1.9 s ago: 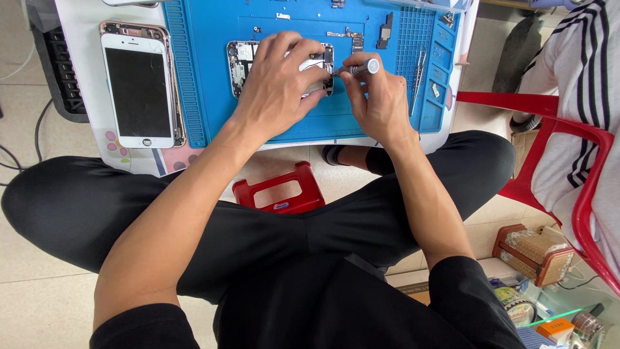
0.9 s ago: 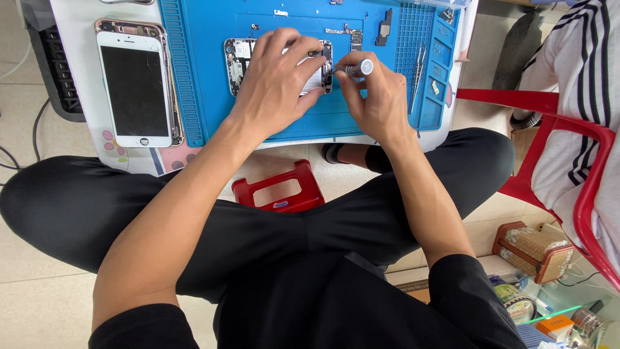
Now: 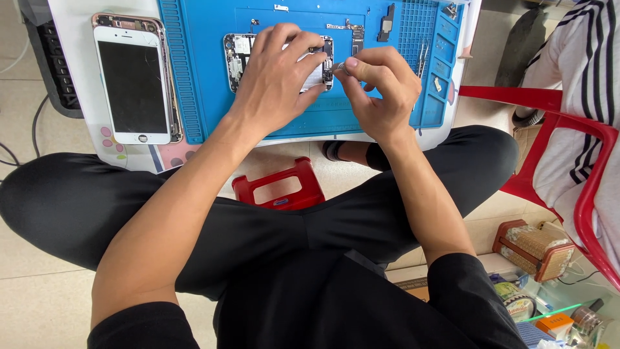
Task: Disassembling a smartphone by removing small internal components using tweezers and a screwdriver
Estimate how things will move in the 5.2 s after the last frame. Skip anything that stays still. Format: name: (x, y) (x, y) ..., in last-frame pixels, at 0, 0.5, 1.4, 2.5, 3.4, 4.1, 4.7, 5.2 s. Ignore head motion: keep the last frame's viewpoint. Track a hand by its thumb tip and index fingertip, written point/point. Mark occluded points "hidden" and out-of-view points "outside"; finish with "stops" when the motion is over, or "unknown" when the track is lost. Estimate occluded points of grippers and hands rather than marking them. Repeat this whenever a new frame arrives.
gray precision screwdriver: (343, 67) (346, 67) (345, 69) (344, 60) (347, 54) stops
right hand: (339, 67)/(348, 65) (344, 66)/(350, 63) (339, 68)/(348, 68) (334, 70)/(349, 49) (340, 69)/(361, 37) stops

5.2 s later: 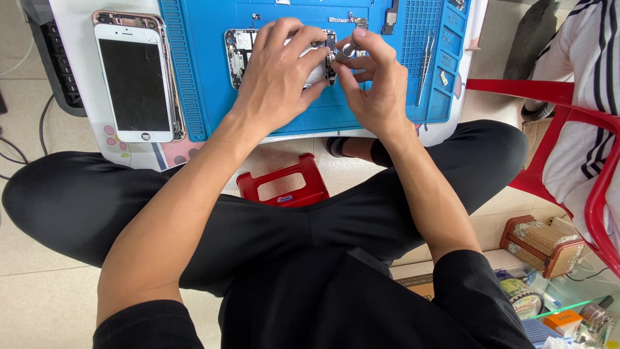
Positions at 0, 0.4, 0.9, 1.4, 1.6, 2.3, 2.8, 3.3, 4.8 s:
gray precision screwdriver: (349, 51) (353, 54) (398, 32) hidden hidden hidden hidden hidden hidden
metal tweezers: (425, 68) (425, 68) (425, 68) (425, 68) (425, 68) (425, 68) (425, 68) (425, 68) (377, 65)
right hand: (338, 65)/(360, 34) (350, 57)/(362, 47) (409, 19)/(438, 16) outside outside outside outside (425, 50)/(441, 31) (348, 66)/(354, 61)

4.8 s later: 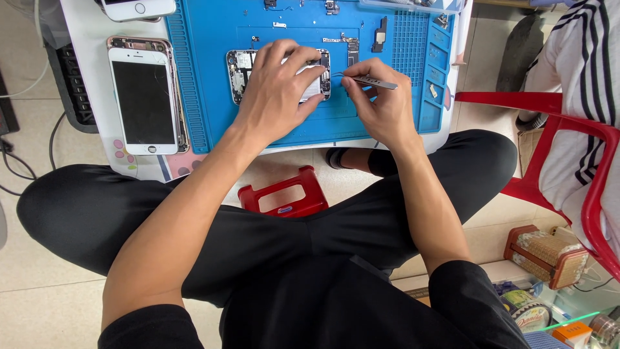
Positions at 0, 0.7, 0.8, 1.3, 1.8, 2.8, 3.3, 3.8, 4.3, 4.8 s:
metal tweezers: (368, 80) (358, 92) (356, 93) (353, 94) (355, 86) (360, 62) (354, 70) stops

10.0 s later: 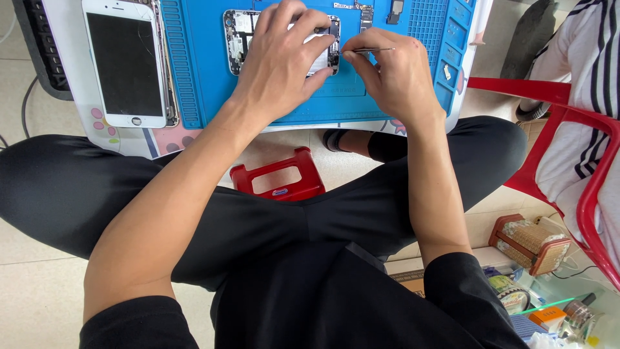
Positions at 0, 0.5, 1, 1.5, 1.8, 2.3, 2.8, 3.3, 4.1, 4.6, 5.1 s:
metal tweezers: (369, 50) (369, 52) (363, 53) (372, 42) (371, 43) (371, 46) (373, 47) (363, 44) (353, 44) (355, 44) (426, 56)
right hand: (348, 51)/(350, 51) (350, 53)/(347, 51) (347, 52)/(347, 49) (349, 48)/(347, 46) (349, 49)/(349, 47) (350, 50)/(349, 49) (350, 49)/(349, 48) (344, 48)/(346, 48) (341, 47)/(346, 51) (342, 50)/(343, 50) (408, 29)/(402, 21)

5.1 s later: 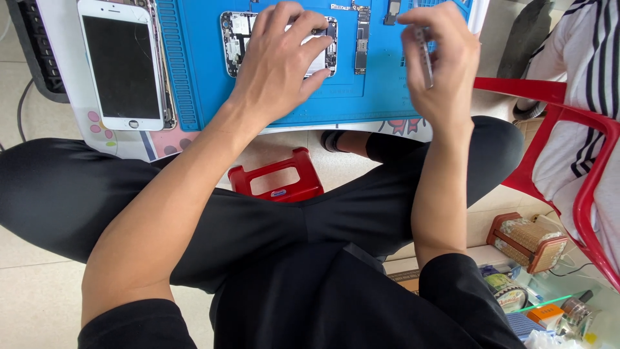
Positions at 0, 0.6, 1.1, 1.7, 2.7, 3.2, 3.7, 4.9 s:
gray precision screwdriver: hidden hidden hidden hidden (376, 37) (370, 40) (369, 42) (357, 44)
metal tweezers: (424, 56) (450, 67) (446, 52) stops
right hand: (406, 29)/(401, 21) (445, 35)/(458, 8) outside/(458, 1) outside (355, 46)/(359, 35) (351, 48)/(356, 37) (350, 50)/(356, 37) (347, 44)/(357, 15)

